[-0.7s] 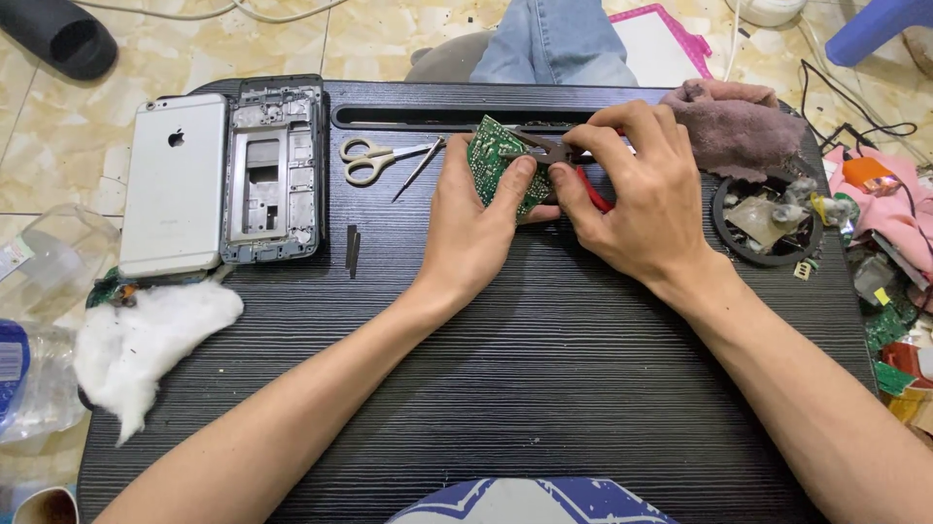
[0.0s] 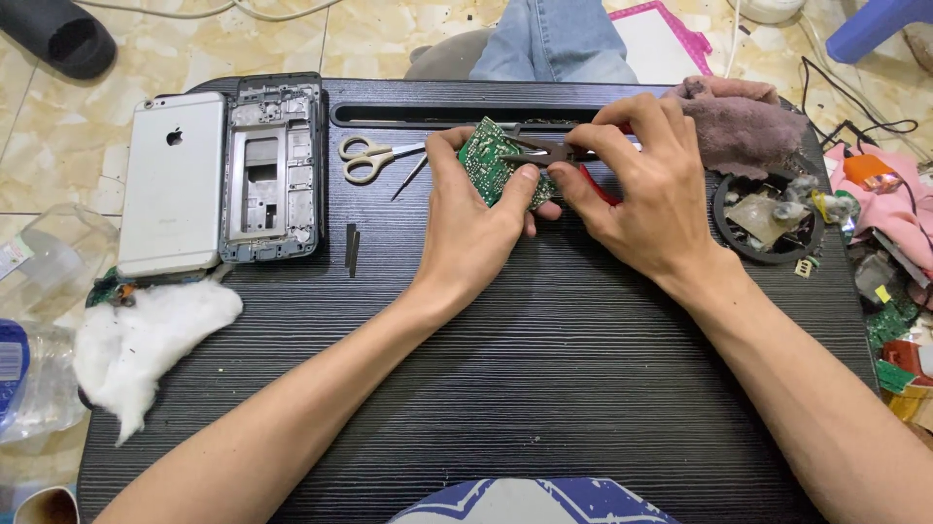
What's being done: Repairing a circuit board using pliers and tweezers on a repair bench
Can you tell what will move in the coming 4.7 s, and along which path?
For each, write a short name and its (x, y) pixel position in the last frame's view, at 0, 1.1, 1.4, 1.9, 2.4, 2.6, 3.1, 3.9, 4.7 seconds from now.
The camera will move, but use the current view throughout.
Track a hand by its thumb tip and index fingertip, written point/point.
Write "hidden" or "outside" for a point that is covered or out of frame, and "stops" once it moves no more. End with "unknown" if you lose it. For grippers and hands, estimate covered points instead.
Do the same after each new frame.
red-handled pliers: (566, 154) (571, 156) (574, 156) (576, 157) (575, 165) (575, 169) (581, 176) (596, 144) (584, 150)
left hand: (531, 166)/(486, 146) (543, 164)/(496, 136) (545, 163)/(509, 128) (552, 166)/(515, 135) (552, 171)/(515, 143) (551, 174)/(520, 146) (553, 176)/(525, 148) (518, 164)/(495, 126) (542, 156)/(530, 145)
right hand: (553, 161)/(573, 138) (566, 165)/(580, 135) (565, 166)/(581, 138) (569, 167)/(586, 138) (564, 177)/(579, 147) (563, 184)/(577, 150) (566, 188)/(581, 163) (579, 150)/(603, 133) (569, 159)/(583, 128)

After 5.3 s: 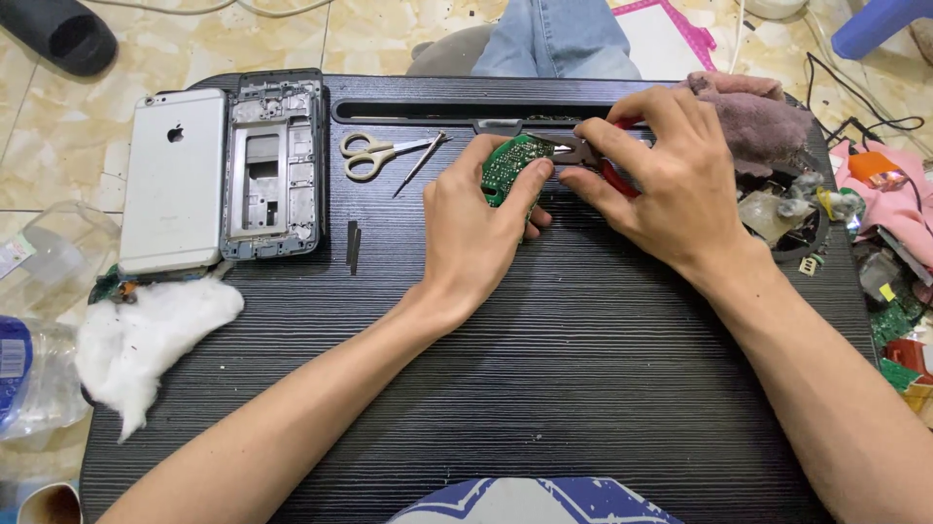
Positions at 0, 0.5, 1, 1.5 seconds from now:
right hand: (561, 169)/(585, 130) (560, 174)/(587, 149) (575, 159)/(595, 144) (573, 152)/(587, 133)

